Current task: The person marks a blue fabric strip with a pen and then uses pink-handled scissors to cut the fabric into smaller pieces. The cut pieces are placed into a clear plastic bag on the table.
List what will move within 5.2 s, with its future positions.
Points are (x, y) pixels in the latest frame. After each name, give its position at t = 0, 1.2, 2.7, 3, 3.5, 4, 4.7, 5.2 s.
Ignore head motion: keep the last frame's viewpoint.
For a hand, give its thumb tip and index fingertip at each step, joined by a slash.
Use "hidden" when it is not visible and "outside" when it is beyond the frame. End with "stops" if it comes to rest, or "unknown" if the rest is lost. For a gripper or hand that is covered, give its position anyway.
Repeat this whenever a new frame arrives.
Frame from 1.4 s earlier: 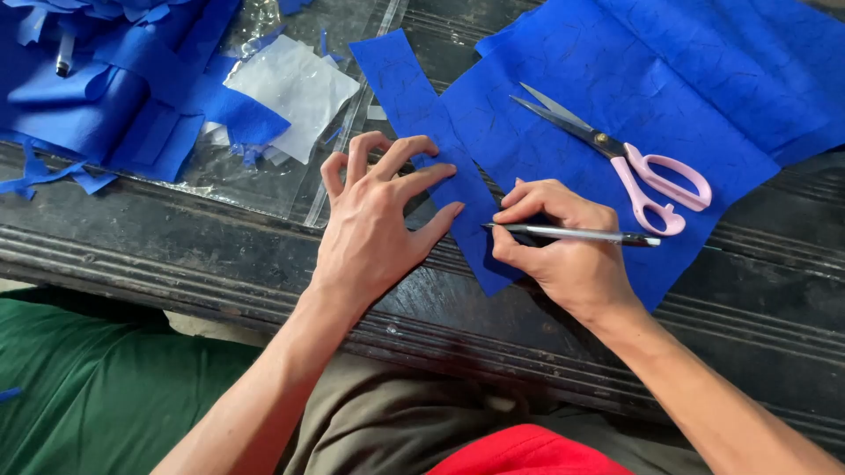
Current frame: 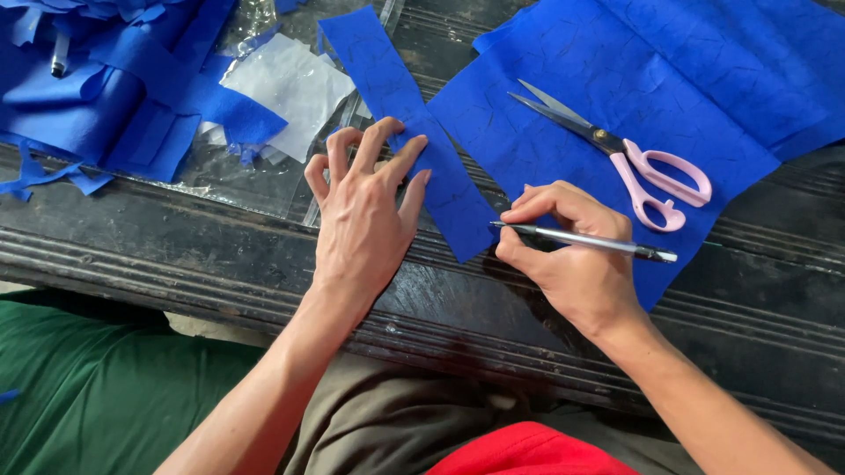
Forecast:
blue fabric strip: (412, 132) (419, 146) (428, 157) (429, 155) (421, 149) stops
silver and black pen: (584, 240) (595, 252) (548, 199) (546, 201) (537, 213) stops
left hand: (425, 174)/(424, 144) (391, 164)/(407, 115) (432, 180)/(429, 170) stops
right hand: (502, 228)/(509, 224) (516, 216)/(524, 217) (473, 199)/(477, 192) (471, 202)/(474, 193) (468, 202)/(471, 198) (469, 200)/(472, 200) (466, 199)/(470, 203) (473, 195)/(478, 198)

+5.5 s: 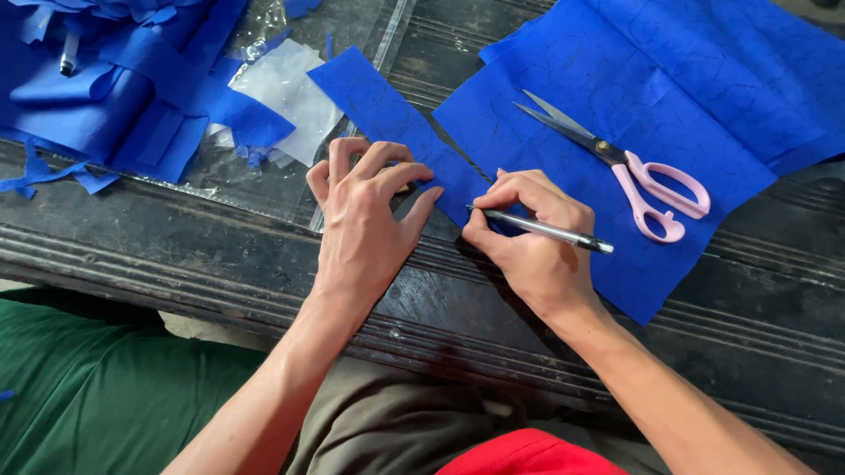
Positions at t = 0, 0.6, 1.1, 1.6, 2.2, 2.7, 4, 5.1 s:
blue fabric strip: (426, 157) (451, 182) stops
silver and black pen: (540, 227) (552, 205) (534, 209) (530, 212) (552, 203) (551, 214) stops
left hand: (442, 190)/(433, 181) (441, 194)/(447, 188) (440, 191)/(445, 189) (440, 192)/(444, 191) (441, 192)/(444, 190) (441, 194)/(443, 192) (453, 201)/(444, 192) (455, 203)/(443, 192)
right hand: (476, 205)/(481, 210) (476, 212)/(480, 205) (461, 219)/(462, 213) (457, 219)/(458, 212) (477, 198)/(480, 190) (477, 222)/(479, 215) stops

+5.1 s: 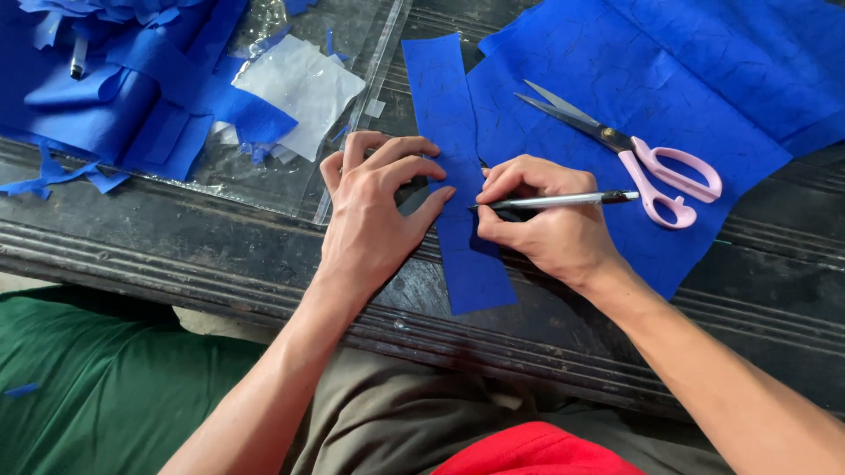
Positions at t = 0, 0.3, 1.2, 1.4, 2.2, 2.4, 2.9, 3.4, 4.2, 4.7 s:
blue fabric strip: (457, 174) (457, 175) (457, 175) (458, 174) (457, 174) (458, 175) (457, 176) (446, 188) stops
silver and black pen: (554, 201) (556, 203) (556, 198) (556, 200) (556, 201) (556, 200) (575, 197) (561, 244) (551, 240) (553, 243)
right hand: (481, 209)/(482, 204) (480, 212)/(484, 209) (479, 210)/(484, 203) (482, 212)/(486, 207) (480, 211)/(488, 209) (480, 210)/(485, 205) (491, 198)/(500, 197) (491, 221)/(498, 219) (476, 228)/(484, 226) (475, 230)/(484, 226)

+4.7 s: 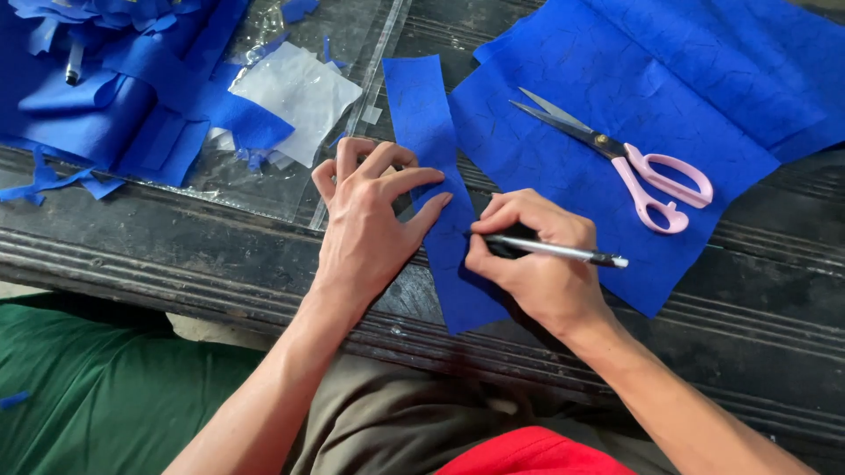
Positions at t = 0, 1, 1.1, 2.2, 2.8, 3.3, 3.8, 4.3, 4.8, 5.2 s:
blue fabric strip: (445, 194) (445, 194) (445, 194) (444, 197) (437, 172) stops
silver and black pen: (547, 248) (546, 247) (547, 246) (540, 239) (507, 224) (508, 228) (508, 225) (529, 219) (511, 227) (514, 225)
left hand: (452, 197)/(445, 181) (453, 197)/(445, 181) (453, 197)/(445, 181) (424, 176)/(428, 166) (430, 185)/(420, 180) stops
right hand: (470, 235)/(478, 231) (474, 233)/(480, 229) (477, 226)/(484, 226) (478, 212)/(485, 206) (451, 203)/(458, 200) (455, 202)/(463, 205) (458, 198)/(466, 200) (476, 189)/(483, 192) (445, 203)/(456, 204) (458, 197)/(465, 200)

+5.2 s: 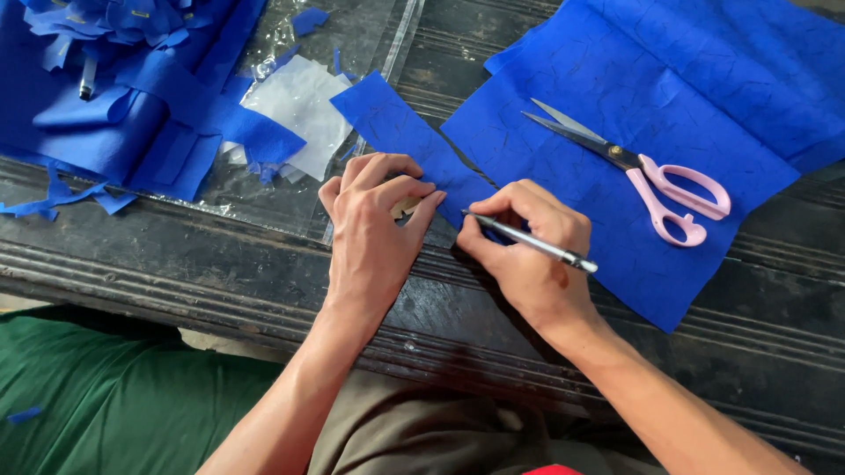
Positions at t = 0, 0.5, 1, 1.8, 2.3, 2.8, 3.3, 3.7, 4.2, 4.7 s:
blue fabric strip: (449, 182) (449, 183) (463, 203) (459, 210) (460, 210) (459, 212) (460, 212) (453, 242) (443, 259) (444, 257)
silver and black pen: (529, 240) (530, 240) (563, 213) (553, 229) (557, 225) (577, 222) (567, 218) (546, 214) (536, 231) (536, 227)
left hand: (441, 195)/(432, 196) (443, 196)/(435, 196) (443, 196)/(444, 191) (450, 202)/(448, 195) (452, 202)/(448, 195) (441, 190)/(447, 184) (437, 192)/(437, 170) (433, 206)/(425, 195) stops
right hand: (472, 211)/(480, 215) (466, 215)/(477, 214) (490, 198)/(502, 194) (474, 217)/(488, 214) (482, 208)/(496, 206) (513, 191)/(518, 188) (500, 197)/(509, 194) (470, 204)/(485, 199) (454, 225)/(469, 220) (458, 219)/(473, 213)

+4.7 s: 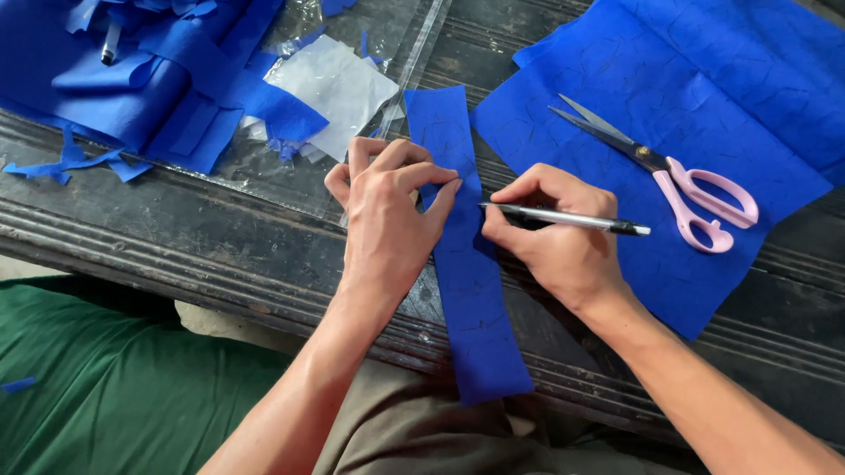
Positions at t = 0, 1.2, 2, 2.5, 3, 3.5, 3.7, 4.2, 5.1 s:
silver and black pen: (564, 218) (561, 223) (552, 225) (551, 224) (548, 223) (578, 217) (555, 219) (552, 220) (582, 211)
right hand: (483, 206)/(499, 201) (481, 208)/(493, 206) (468, 215)/(484, 210) (466, 216)/(484, 212) (467, 214)/(483, 209) (493, 201)/(508, 194) (470, 213)/(487, 205) (466, 215)/(484, 207) (503, 191)/(515, 183)

